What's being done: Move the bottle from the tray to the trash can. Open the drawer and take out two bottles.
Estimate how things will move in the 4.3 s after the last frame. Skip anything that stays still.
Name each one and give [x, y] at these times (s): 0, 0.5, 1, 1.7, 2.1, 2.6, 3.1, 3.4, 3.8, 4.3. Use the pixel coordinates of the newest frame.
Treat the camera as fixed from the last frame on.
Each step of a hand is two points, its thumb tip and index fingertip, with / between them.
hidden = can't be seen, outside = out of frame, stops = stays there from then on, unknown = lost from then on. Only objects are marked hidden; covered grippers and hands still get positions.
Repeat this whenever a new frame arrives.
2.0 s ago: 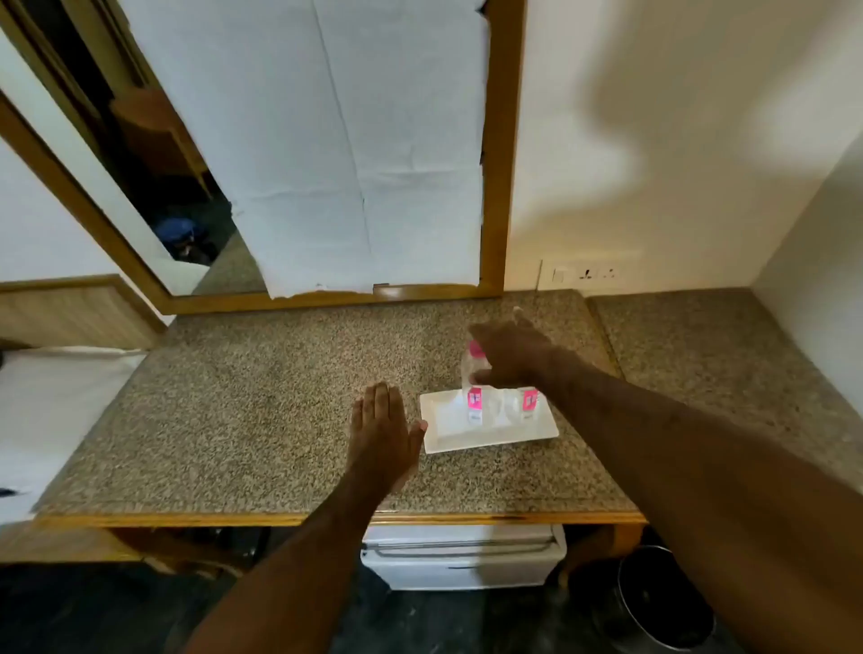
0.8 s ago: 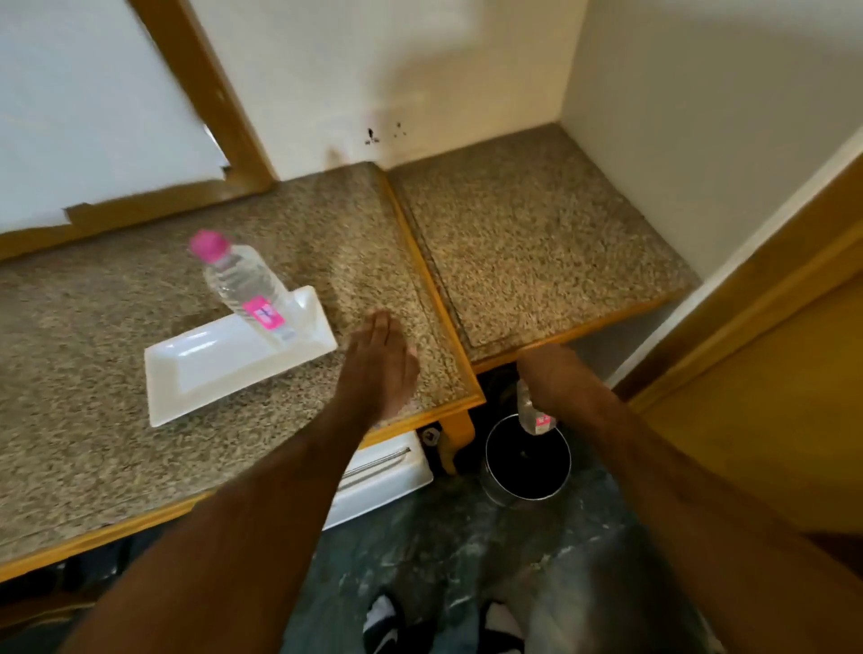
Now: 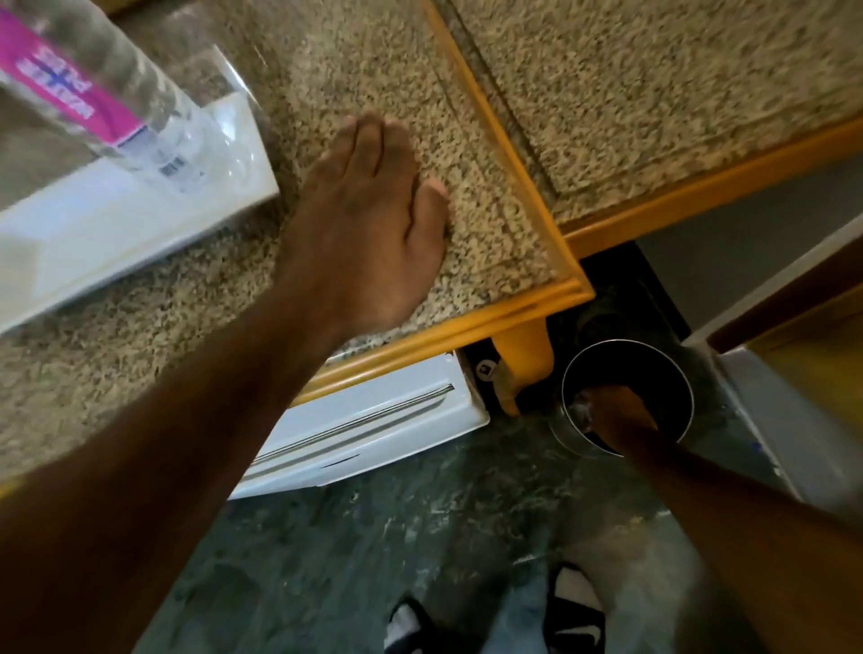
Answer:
clear water bottle with pink cap and label: [580, 413] [626, 385] stops
white mini fridge door: [361, 444] [361, 444] [361, 444] [378, 439] [373, 439] [382, 477] [414, 525] [432, 552] [456, 573] [456, 573]
clear water bottle with pink cap and label: hidden hidden hidden hidden hidden hidden [347, 480] [347, 480] [347, 480] [399, 473]
clear water bottle with pink cap and label: hidden hidden hidden hidden hidden hidden [315, 511] [315, 511] [315, 511] [394, 496]
left hand: [428, 181]/[392, 121] [376, 275]/[357, 226] [237, 551]/[206, 515] [205, 503]/[205, 482] [204, 497]/[209, 486] [207, 515]/[211, 529] [259, 517]/[263, 524] [295, 499]/[295, 509] [356, 458]/[357, 450] [432, 455]/[437, 440]
right hand: [589, 403]/[586, 392] [549, 460]/[546, 435] [393, 485]/[379, 465] [306, 461]/[306, 452] [300, 466]/[303, 461] [320, 517]/[323, 491] [370, 581]/[365, 552] [379, 579]/[381, 556] [383, 484]/[401, 474] [426, 507]/[434, 479]

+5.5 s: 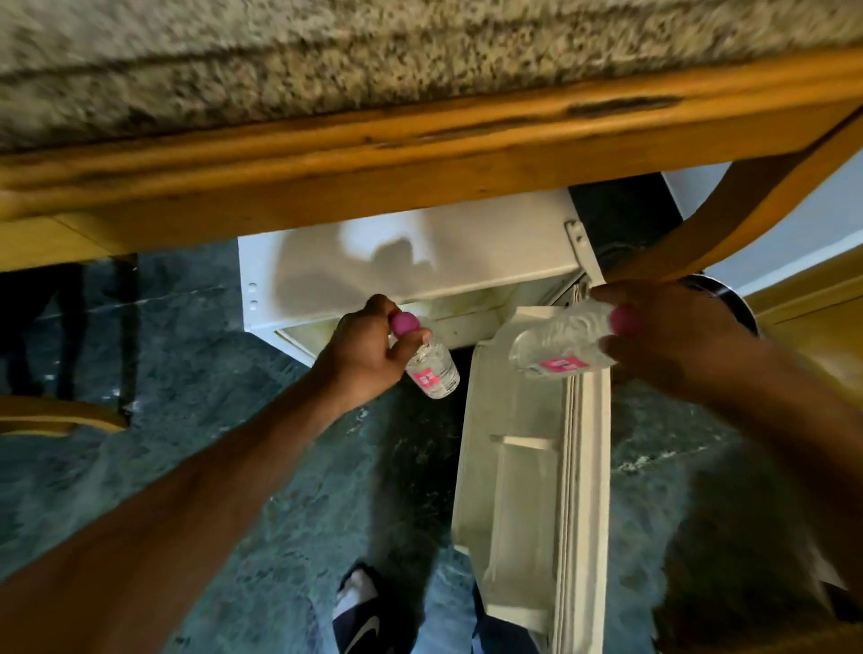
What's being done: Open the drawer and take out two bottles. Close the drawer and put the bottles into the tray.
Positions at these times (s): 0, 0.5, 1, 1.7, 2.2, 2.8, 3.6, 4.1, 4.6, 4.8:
white mini fridge door: [542, 472] [544, 471] [486, 434] [434, 348] [431, 334] [427, 328] stops
clear water bottle with pink cap and label: [426, 359] [435, 398] [363, 401] [213, 429] [250, 402] hidden hidden hidden hidden hidden
clear water bottle with pink cap and label: [569, 341] [640, 470] [563, 475] [457, 393] [459, 379] hidden hidden hidden hidden hidden
left hand: [423, 331]/[396, 321] [419, 363]/[392, 355] [341, 372]/[318, 367] [229, 404]/[197, 399] [260, 381]/[226, 377] [92, 464]/outside unknown
right hand: [614, 337]/[598, 293] [643, 446]/[582, 393] [548, 439]/[534, 400] [456, 363]/[465, 351] [453, 356]/[462, 318] [660, 538]/[571, 433] unknown

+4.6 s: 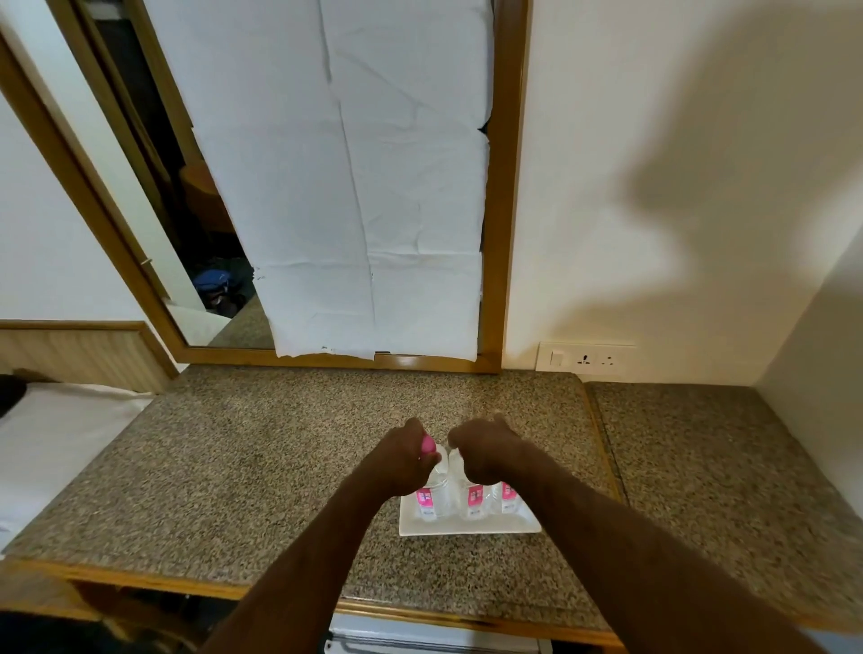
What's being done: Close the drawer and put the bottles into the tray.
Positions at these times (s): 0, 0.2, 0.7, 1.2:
left hand: [437, 456]/[423, 443] [440, 455]/[427, 441] [440, 454]/[428, 441] [450, 440]/[435, 425]

